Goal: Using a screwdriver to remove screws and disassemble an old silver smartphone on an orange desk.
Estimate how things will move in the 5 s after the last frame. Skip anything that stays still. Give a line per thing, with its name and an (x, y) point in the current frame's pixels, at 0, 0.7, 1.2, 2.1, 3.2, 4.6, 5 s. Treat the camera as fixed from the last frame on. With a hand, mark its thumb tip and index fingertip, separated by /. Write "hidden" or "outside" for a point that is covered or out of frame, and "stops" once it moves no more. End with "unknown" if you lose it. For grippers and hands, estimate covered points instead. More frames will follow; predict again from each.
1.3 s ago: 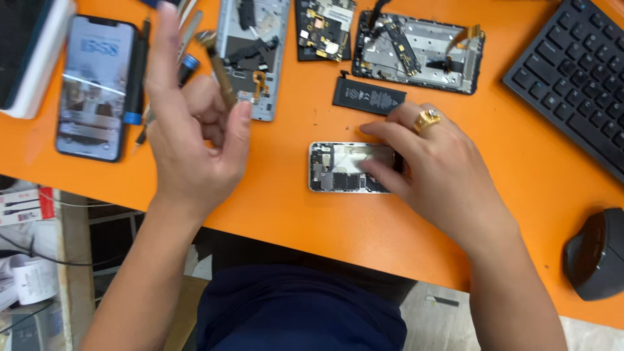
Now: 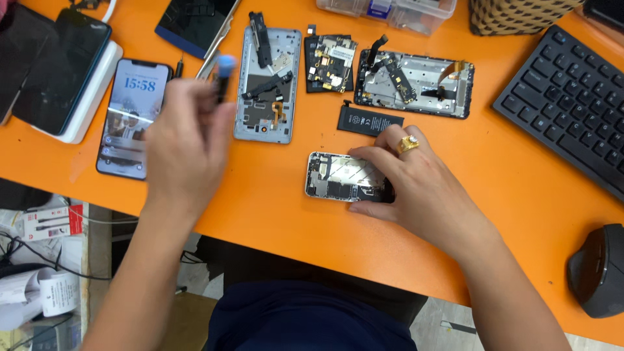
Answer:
black screwdriver with blue cap: (219, 91) (305, 93) (303, 87) (253, 62) (301, 107) (311, 128) (371, 139)
left hand: (231, 104)/(213, 96) (321, 99)/(299, 40) (321, 96)/(296, 37) (252, 47)/(237, 15) (318, 118)/(277, 72) (337, 153)/(297, 88) (385, 163)/(390, 115)
right hand: (352, 210)/(355, 157) (343, 211)/(343, 157) (376, 145)/(372, 137) (363, 137)/(368, 144) (369, 135)/(364, 154) (368, 219)/(373, 154) (362, 197)/(370, 140)

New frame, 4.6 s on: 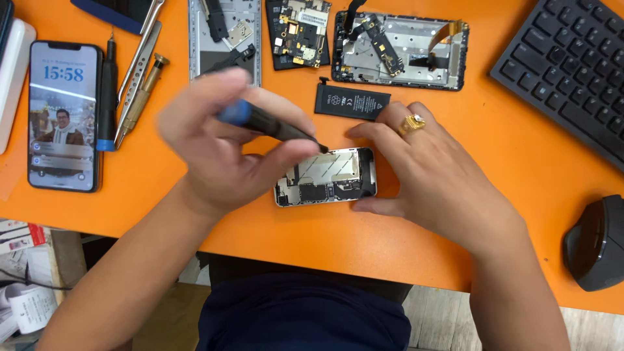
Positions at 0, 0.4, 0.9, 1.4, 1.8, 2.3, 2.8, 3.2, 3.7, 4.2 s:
black screwdriver with blue cap: (274, 128) (352, 129) hidden hidden hidden hidden hidden hidden hidden hidden
small opened silver smartphone: (325, 177) (328, 169) (330, 164) (332, 160) (334, 157) (336, 156) (334, 156) (334, 160) hidden hidden
left hand: (311, 152)/(247, 78) (370, 155)/(374, 99) (372, 164)/(377, 124) (377, 148)/(405, 149) (387, 152)/(413, 147) (396, 150)/(417, 142) (393, 146)/(415, 140) (384, 167)/(411, 136) (391, 155)/(412, 139) (386, 135)/(411, 139)
right hand: (355, 212)/(356, 140) (347, 189)/(352, 124) (345, 182)/(367, 139) (353, 176)/(367, 148) (342, 181)/(360, 141) (345, 180)/(362, 142) (346, 179)/(358, 138) (348, 177)/(353, 124) (345, 176)/(352, 132) (340, 177)/(355, 133)

